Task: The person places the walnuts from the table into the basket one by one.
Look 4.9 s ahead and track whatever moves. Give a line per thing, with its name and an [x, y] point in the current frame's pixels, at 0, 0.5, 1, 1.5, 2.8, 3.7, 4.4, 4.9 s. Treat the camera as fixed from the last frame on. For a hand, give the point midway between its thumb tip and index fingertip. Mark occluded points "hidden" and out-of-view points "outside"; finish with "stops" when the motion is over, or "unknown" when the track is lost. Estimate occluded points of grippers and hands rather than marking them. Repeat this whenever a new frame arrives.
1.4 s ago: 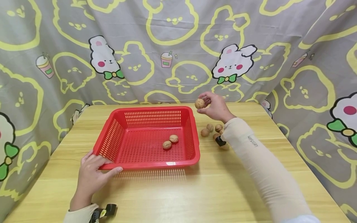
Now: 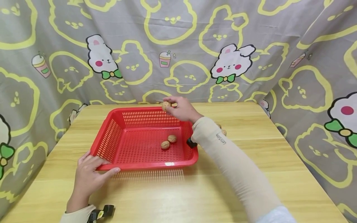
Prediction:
brown walnut: [166, 106] [160, 113] [158, 125] [159, 134] [155, 139] [152, 144] stops
right hand: [163, 104] [157, 111] [156, 126] [156, 137] [154, 139] [159, 122] [184, 110] [204, 111]

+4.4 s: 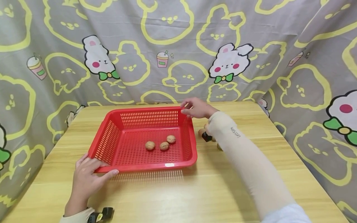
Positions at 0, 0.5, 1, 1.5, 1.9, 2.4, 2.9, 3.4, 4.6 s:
brown walnut: [221, 133] [221, 133] [221, 133] [221, 133] [221, 133] [222, 133] [224, 128] [224, 125] [220, 116]
right hand: [182, 111] [202, 111] [213, 117] [222, 125] [222, 130] [223, 133] [225, 129] [224, 125] [218, 115]

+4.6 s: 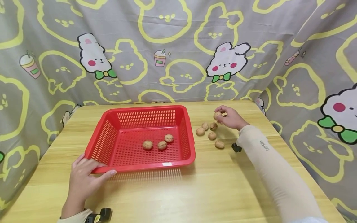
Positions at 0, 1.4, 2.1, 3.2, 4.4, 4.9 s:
brown walnut: [218, 116] [203, 109] [188, 107] [168, 110] [162, 128] [160, 127]
right hand: [216, 114] [203, 106] [187, 105] [167, 108] [158, 127] [155, 125]

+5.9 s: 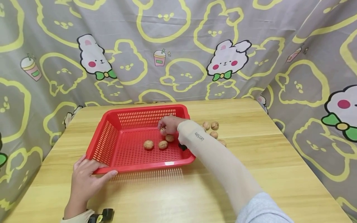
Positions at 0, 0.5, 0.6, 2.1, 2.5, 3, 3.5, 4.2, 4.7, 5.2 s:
darker brown walnut: [215, 126] [215, 126] [215, 126] [215, 126] [215, 126] [215, 126] [215, 126] [214, 124] [214, 118] [212, 115]
right hand: [160, 134] [160, 136] [160, 136] [175, 108] [196, 105] [215, 114] [214, 125] [212, 125] [212, 118] [211, 115]

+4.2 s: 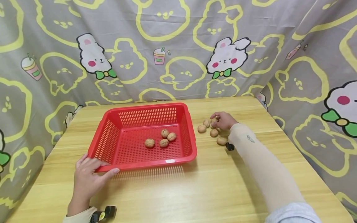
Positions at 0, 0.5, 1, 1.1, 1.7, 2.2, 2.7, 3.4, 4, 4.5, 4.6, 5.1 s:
darker brown walnut: [214, 121] [214, 116] [212, 112] [212, 112] [208, 106] [202, 101] [192, 98] [182, 100] [174, 101] [170, 100] [169, 101] [165, 111]
right hand: [212, 123] [212, 116] [211, 113] [210, 112] [205, 105] [199, 100] [189, 98] [178, 102] [169, 102] [162, 103] [161, 104] [160, 111]

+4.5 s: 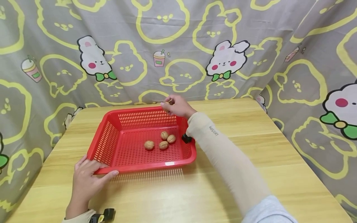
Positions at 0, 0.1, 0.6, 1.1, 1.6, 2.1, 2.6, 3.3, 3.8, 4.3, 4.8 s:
darker brown walnut: [170, 102] [169, 103] [165, 113] [165, 123] [166, 126] [167, 131] [176, 131] stops
right hand: [162, 105] [161, 106] [160, 113] [160, 127] [163, 129] [162, 130] [158, 122] [176, 109] [200, 114] [206, 125] [207, 127]

